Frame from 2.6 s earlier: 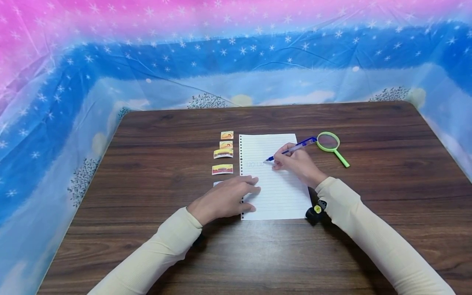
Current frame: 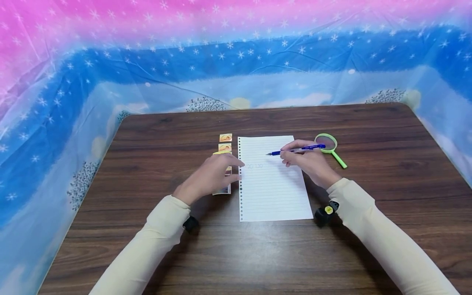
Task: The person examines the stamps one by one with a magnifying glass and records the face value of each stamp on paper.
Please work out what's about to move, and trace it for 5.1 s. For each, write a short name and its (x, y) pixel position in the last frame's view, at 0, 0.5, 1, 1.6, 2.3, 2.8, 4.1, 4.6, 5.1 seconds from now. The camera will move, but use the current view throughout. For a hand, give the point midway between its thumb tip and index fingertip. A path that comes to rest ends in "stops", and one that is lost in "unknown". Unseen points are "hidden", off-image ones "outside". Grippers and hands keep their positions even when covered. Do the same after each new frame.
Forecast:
blue ballpoint pen: (296, 150) (300, 149) (307, 147) (316, 146) (320, 145) (321, 148) (307, 165) (307, 167) (303, 164)
left hand: (239, 172) (225, 161) (219, 155) (215, 155) stops
right hand: (274, 153) (282, 149) (293, 146) (303, 146) (311, 147) (315, 150) (303, 168) (302, 169) (312, 160)

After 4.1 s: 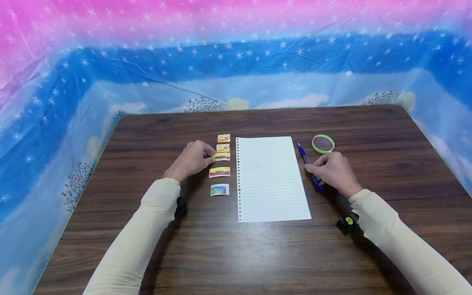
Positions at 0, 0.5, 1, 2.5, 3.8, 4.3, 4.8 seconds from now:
green magnifying glass: (325, 147) (325, 147) (325, 147) (329, 148) (273, 140) (249, 146) (238, 152)
right hand: (301, 168) (300, 170) (310, 161) (325, 162) (276, 152) (255, 157) (246, 162)

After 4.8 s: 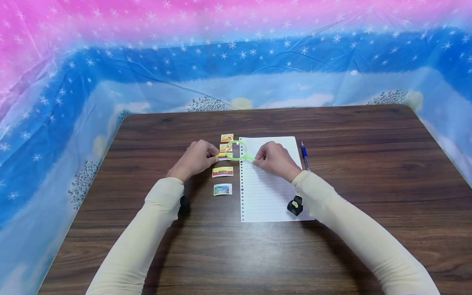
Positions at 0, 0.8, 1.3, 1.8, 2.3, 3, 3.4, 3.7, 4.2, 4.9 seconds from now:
green magnifying glass: (241, 152) (237, 157) (237, 157) (247, 152) (265, 143) (295, 135) (309, 134) (318, 137) (328, 142) (330, 146)
right hand: (250, 162) (247, 165) (247, 165) (255, 162) (271, 155) (298, 149) (310, 149) (317, 151) (326, 156) (327, 160)

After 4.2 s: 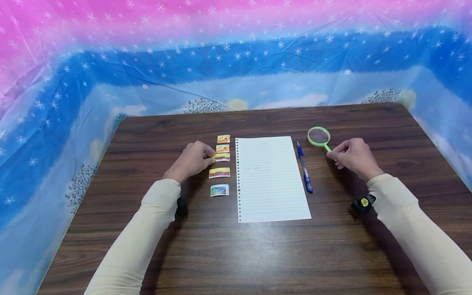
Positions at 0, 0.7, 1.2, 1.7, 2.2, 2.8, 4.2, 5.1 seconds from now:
left hand: (212, 160) (211, 160) (213, 158) (211, 156) (219, 162) (235, 171) (260, 196) unknown
right hand: (321, 156) (323, 159) (322, 159) (325, 154) (314, 156) (302, 161) (298, 167) (302, 164)

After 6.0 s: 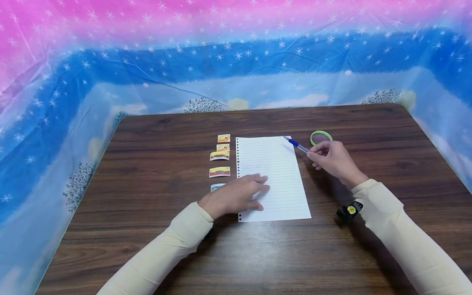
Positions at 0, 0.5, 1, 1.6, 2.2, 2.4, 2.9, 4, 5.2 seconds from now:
blue ballpoint pen: (307, 152) (305, 152) (305, 150) (305, 149) (306, 149) (307, 147) (309, 145) (306, 146) (297, 150)
right hand: (301, 155) (299, 154) (299, 153) (298, 150) (298, 148) (298, 146) (297, 145) (289, 148) (276, 155)

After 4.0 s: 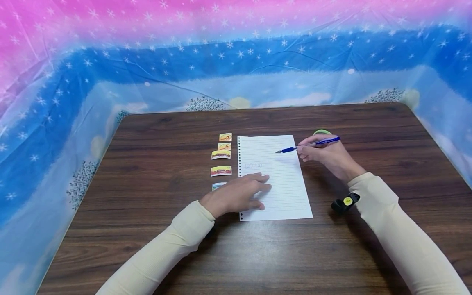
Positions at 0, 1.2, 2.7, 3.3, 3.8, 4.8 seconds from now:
blue ballpoint pen: (308, 145) (299, 149) (296, 153) stops
right hand: (291, 148) (278, 154) stops

